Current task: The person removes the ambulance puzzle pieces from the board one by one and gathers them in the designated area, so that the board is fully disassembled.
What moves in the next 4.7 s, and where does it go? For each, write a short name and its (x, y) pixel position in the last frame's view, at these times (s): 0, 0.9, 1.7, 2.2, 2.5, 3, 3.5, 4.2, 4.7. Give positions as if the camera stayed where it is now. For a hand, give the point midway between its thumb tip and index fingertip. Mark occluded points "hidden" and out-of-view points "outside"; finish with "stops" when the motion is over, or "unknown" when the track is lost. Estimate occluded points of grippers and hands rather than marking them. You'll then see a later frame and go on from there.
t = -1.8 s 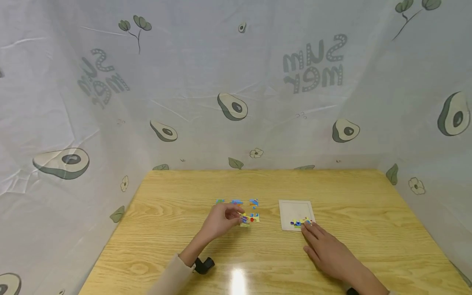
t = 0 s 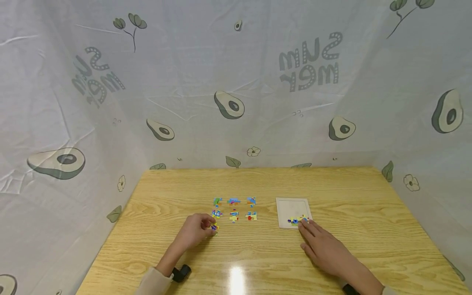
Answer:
left hand: (221, 228) (221, 231) (223, 216) (243, 200) (267, 201) (294, 210) (300, 219) stops

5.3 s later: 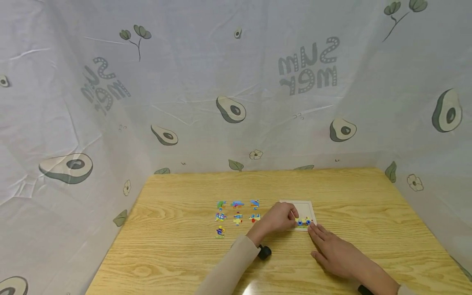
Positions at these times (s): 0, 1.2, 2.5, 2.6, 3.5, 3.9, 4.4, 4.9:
wide yellow puzzle piece with blue wheel: (300, 222) (300, 223) (266, 217) (262, 218) (237, 231) stops
left hand: (301, 221) (299, 220) (265, 215) (262, 215) (238, 229) (238, 230) (240, 234) (240, 234)

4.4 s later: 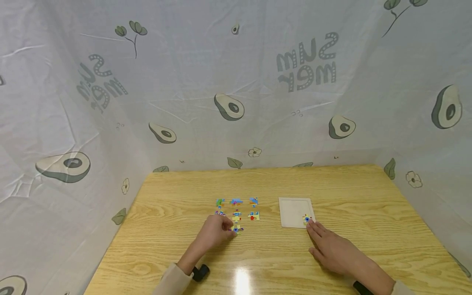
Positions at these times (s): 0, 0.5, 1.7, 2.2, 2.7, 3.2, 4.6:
left hand: (239, 232) (239, 231) (240, 208) (264, 195) (291, 198) (310, 214) (312, 219)

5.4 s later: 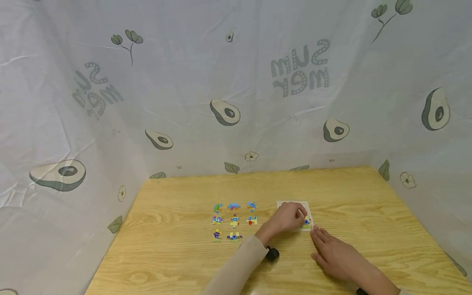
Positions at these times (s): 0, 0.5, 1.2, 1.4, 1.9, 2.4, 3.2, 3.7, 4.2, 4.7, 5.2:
yellow corner puzzle piece with blue wheel: (308, 221) (307, 221) (299, 211) (293, 213) (279, 217) (267, 224) (253, 231) (252, 232) (253, 232) stops
left hand: (309, 218) (309, 218) (301, 208) (296, 209) (281, 213) (269, 220) (257, 227) (256, 228) (259, 230) (260, 231) (259, 235)

